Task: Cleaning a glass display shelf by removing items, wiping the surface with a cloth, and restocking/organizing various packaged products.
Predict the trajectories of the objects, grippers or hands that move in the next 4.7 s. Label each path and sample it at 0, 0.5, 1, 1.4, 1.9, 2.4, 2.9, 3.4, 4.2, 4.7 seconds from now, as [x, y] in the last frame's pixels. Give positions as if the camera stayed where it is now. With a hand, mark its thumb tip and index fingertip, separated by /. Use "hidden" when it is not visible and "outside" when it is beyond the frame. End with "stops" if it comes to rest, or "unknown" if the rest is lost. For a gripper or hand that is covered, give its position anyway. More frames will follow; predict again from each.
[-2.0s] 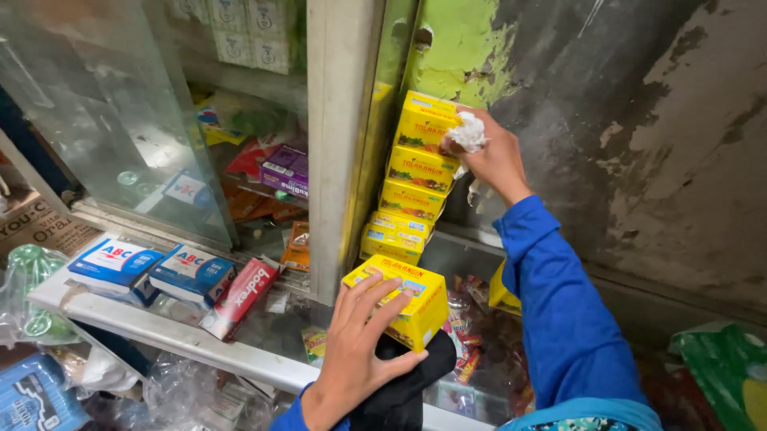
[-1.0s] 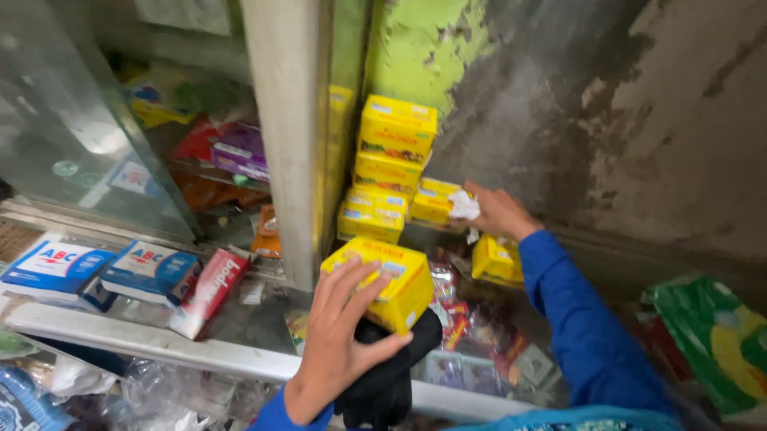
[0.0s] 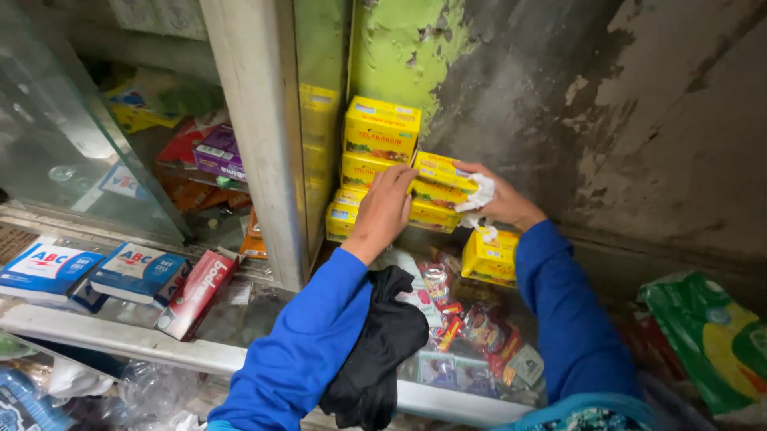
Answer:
yellow Tolak Angin box: [443, 180] [446, 182] [449, 184] [452, 185] [489, 118] [472, 132] [462, 158] [451, 151] stops
yellow Tolak Angin box: [491, 256] [491, 256] [491, 256] [507, 254] [513, 185] [438, 186] [447, 196] [438, 194] stops
crumpled used white tissue: [478, 194] [479, 196] [551, 251] [545, 258] [572, 196] [475, 197] [492, 202] [489, 186] [511, 195] [470, 210]
left hand: [406, 196]/[417, 173] [413, 200]/[418, 179] [426, 197]/[437, 176] [450, 212]/[455, 167] [481, 146]/[494, 80] [466, 165]/[486, 100] [458, 179]/[475, 131] [413, 205]/[414, 202] [447, 161]/[457, 145] [426, 169]/[445, 142]
right hand: [465, 215]/[457, 160] [459, 215]/[452, 161] [541, 285]/[528, 228] [512, 284]/[512, 231] [530, 215]/[539, 159] [440, 204]/[447, 176] [483, 209]/[489, 159] [478, 185]/[481, 149] [511, 194]/[506, 171] [465, 186]/[462, 169]

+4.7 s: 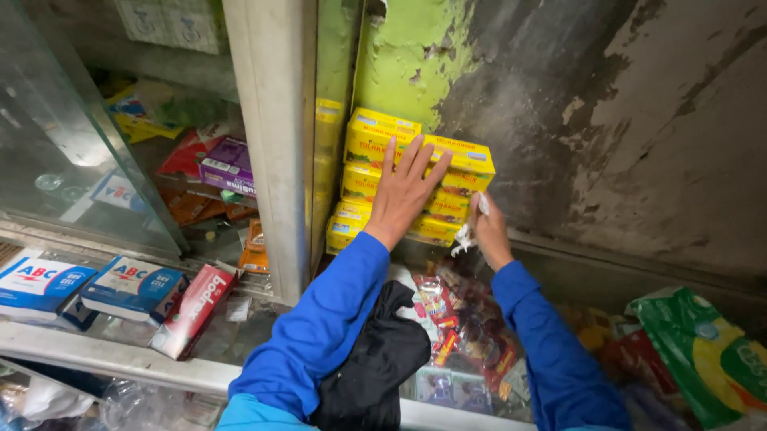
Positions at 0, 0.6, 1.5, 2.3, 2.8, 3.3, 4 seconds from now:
crumpled used white tissue: [471, 223] [457, 231] [463, 230] [464, 229] [506, 212] [387, 257] [473, 224]
left hand: [428, 182]/[448, 156] [418, 235]/[418, 214] [379, 248]/[397, 227] [394, 242]/[397, 212] [372, 270]/[367, 231] [361, 245]/[367, 222] [381, 378]/[379, 337]
right hand: [467, 199]/[463, 182] [433, 244]/[452, 209] [430, 236]/[449, 208] [431, 235]/[447, 210] [490, 224]/[490, 214] [380, 264]/[380, 235] [474, 229]/[486, 221]

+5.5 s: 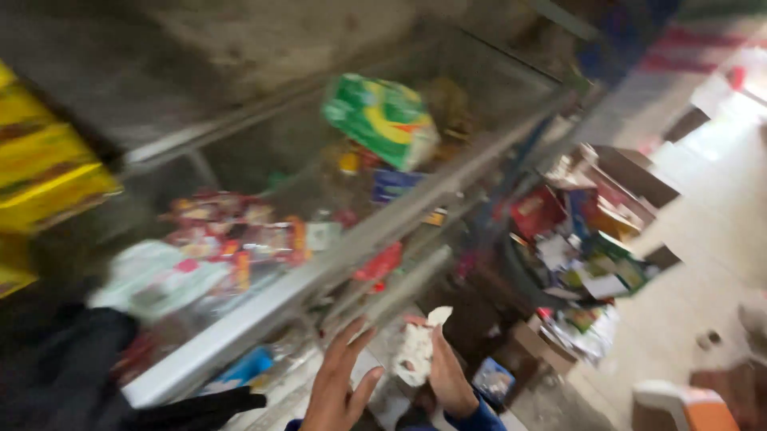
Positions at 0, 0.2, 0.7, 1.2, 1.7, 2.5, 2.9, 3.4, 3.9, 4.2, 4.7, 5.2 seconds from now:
crumpled used white tissue: [416, 351] [465, 322] [495, 285] [505, 242] [527, 238] [539, 235] [580, 243] [527, 272] [466, 362] [445, 363] [425, 373] outside
green and white Salonpas box: [629, 266] [629, 266] [629, 266] [629, 266] [629, 266] [651, 281] [644, 249] [538, 258] [474, 325] [462, 327] [435, 327] outside
left hand: [380, 371]/[374, 332] [473, 346]/[458, 306] [485, 286]/[491, 280] [490, 242]/[495, 238] [529, 234]/[529, 225] [535, 212]/[546, 225] [590, 224]/[582, 227] [558, 272]/[520, 239] [491, 348]/[440, 317] [469, 346]/[418, 319] [446, 354]/[377, 342] outside
right hand: [441, 327]/[405, 322] [469, 335]/[464, 312] [512, 294]/[509, 274] [531, 249]/[520, 242] [616, 276]/[620, 265] [643, 286]/[663, 286] [657, 264]/[670, 236] [571, 255]/[540, 220] [500, 310]/[464, 288] [447, 240]/[403, 239] [428, 302]/[411, 306] [293, 353]/[275, 354]

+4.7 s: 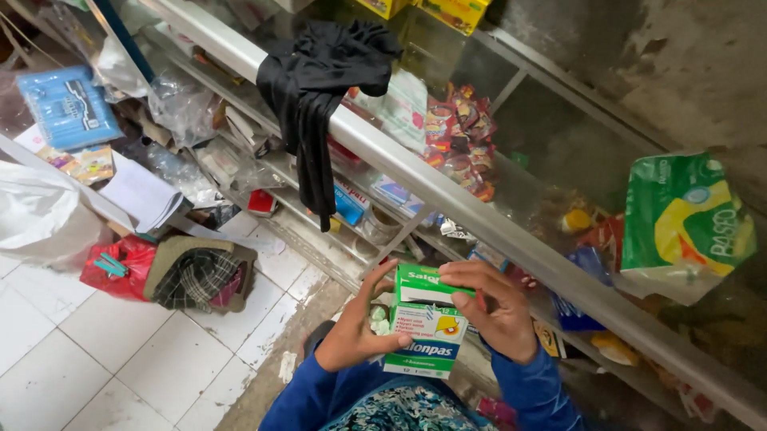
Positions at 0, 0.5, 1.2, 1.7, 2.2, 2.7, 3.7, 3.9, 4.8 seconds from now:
crumpled used white tissue: [380, 320] [254, 263] [174, 167] [197, 180] [219, 192] [239, 203] [223, 163] [219, 152] [219, 278]
green and white Salonpas box: [428, 326] [301, 262] [220, 158] [232, 162] [247, 164] [279, 163] [292, 151] [260, 127] [434, 310]
fresh white tissue sheet: hidden hidden hidden hidden hidden hidden [647, 162] [302, 102] [393, 297]
black cloth: [318, 90] [318, 90] [332, 113] [310, 48] stops
green Paseo tissue pack: [683, 221] [683, 221] [683, 221] [683, 221] [683, 221] [640, 206] [657, 201] stops
left hand: [407, 336]/[396, 262] [274, 269]/[270, 213] [192, 155]/[180, 125] [208, 162]/[200, 138] [230, 158]/[215, 122] [255, 165]/[249, 135] [261, 146]/[251, 120] [234, 137]/[232, 106] [219, 284]/[215, 266]
right hand: [458, 297]/[445, 281] [360, 201]/[354, 191] [370, 235]/[386, 225] [398, 215]/[401, 218] [669, 242]/[721, 255] [674, 206]/[665, 232] [615, 193]/[639, 183] [255, 178]/[243, 147] [430, 299]/[447, 261]

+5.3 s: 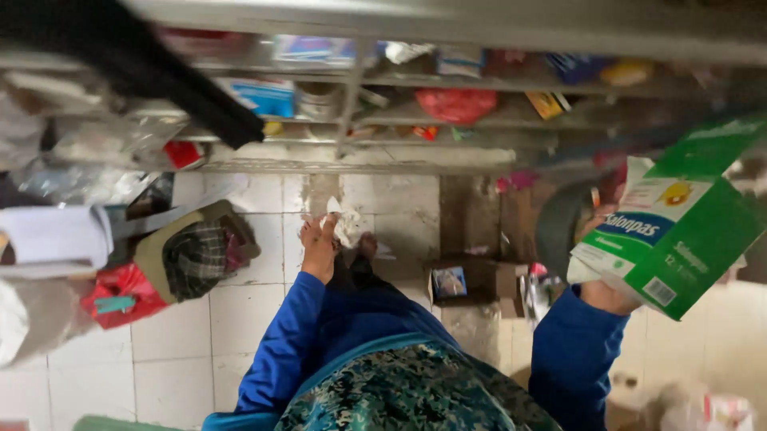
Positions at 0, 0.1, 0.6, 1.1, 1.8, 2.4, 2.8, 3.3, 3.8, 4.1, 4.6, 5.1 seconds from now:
crumpled used white tissue: [346, 226] [363, 240] [429, 278] [480, 296] hidden hidden hidden hidden hidden hidden hidden hidden
green and white Salonpas box: [665, 239] [684, 273] outside outside [527, 295] [288, 194] [259, 132] [320, 112] [273, 100] [197, 48] [187, 65] [135, 40]
fresh white tissue sheet: [590, 263] [600, 288] [604, 408] outside [576, 275] [255, 303] [206, 252] [403, 115] [424, 13] [174, 144] [103, 83] [204, 139]
left hand: [330, 219]/[333, 215] [348, 233]/[350, 223] [437, 261]/[430, 258] [490, 299]/[470, 281] [522, 293]/[532, 267] [236, 194]/[288, 175] [206, 146]/[249, 125] [254, 115]/[242, 45] [197, 81]/[244, 53] [117, 30]/[182, 5] [125, 21]/outside [74, 9]/outside
right hand: [671, 240]/[640, 194] [684, 275]/[657, 226] outside/[694, 381] outside [533, 307]/[562, 285] [269, 337]/[243, 294] [230, 290]/[206, 224] [385, 118]/[382, 98] [392, 63]/outside [202, 246]/[160, 141] [103, 115]/outside [164, 199]/[147, 76]

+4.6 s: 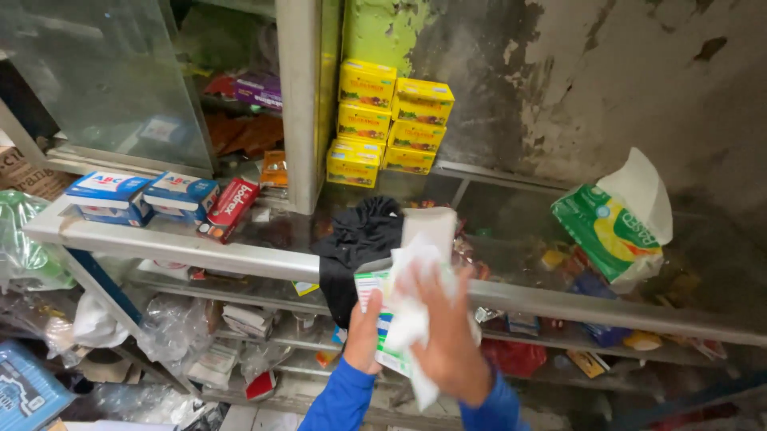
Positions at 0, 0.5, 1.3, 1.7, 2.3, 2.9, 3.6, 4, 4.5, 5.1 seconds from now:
green and white Salonpas box: [389, 314] [405, 301] [384, 315] [389, 326] [400, 332] [398, 318] [389, 310] [385, 303] [383, 325] [394, 323]
fresh white tissue sheet: [413, 317] [445, 346] [394, 357] [418, 319] [420, 274] [409, 361] [431, 294] [417, 314] [430, 332] [449, 284]
left hand: [374, 292]/[389, 282] [376, 288]/[377, 270] [349, 311]/[381, 300] [352, 317]/[381, 306] [364, 321]/[392, 312] [369, 307]/[392, 287] [358, 307]/[370, 286] [383, 323]/[392, 293] [346, 307]/[370, 282] [375, 316]/[391, 296]
right hand: [409, 330]/[409, 279] [419, 377]/[418, 316] [390, 369]/[388, 313] [409, 322]/[409, 278] [407, 286]/[423, 232] [406, 342]/[441, 287] [424, 295]/[414, 277] [411, 312]/[422, 261] [421, 323]/[417, 296] [439, 293]/[432, 275]

